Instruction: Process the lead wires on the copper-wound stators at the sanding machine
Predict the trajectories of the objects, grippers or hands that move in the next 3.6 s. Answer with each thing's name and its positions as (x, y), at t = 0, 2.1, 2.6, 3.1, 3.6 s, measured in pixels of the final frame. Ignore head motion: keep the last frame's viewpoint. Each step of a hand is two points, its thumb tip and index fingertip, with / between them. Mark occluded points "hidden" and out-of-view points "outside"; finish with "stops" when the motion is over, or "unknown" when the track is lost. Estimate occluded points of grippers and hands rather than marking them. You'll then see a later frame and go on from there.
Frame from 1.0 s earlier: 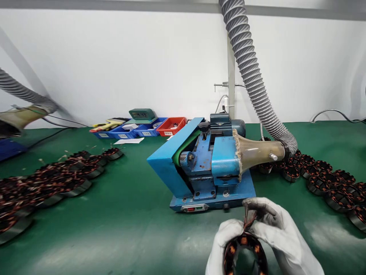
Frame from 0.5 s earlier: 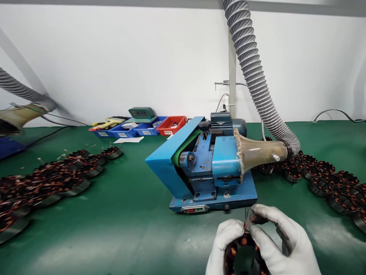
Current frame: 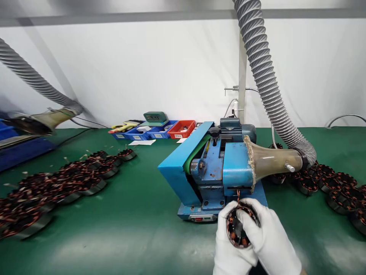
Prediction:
copper-wound stator ring: (242, 226) hidden outside (242, 267) (238, 208)

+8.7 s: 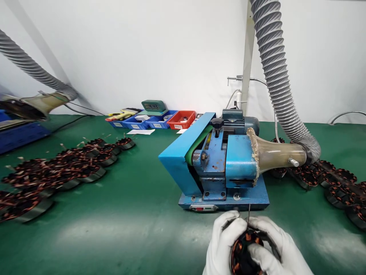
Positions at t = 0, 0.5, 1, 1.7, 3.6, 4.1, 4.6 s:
copper-wound stator ring: hidden hidden (249, 249) (239, 203) (252, 260) (248, 258) (244, 236)

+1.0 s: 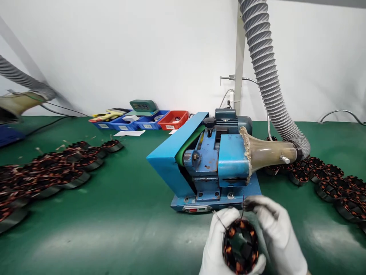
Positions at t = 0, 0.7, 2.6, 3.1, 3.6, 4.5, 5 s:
copper-wound stator ring: (241, 247) (232, 202) (245, 258) (239, 256) (236, 234) (235, 204) (233, 261)
left hand: (251, 236)/(237, 213) (235, 198)/(228, 190) (237, 241)/(238, 231) unknown
right hand: (253, 205)/(249, 199) (230, 191)/(226, 189) (244, 264)/(241, 254) (256, 221)/(250, 214) (240, 209)/(238, 202) (237, 196)/(233, 194) unknown

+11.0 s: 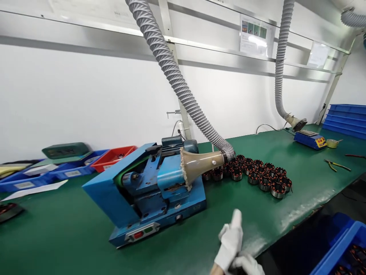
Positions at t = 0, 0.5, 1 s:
left hand: (240, 218)/(238, 209) (236, 232)/(235, 213) unknown

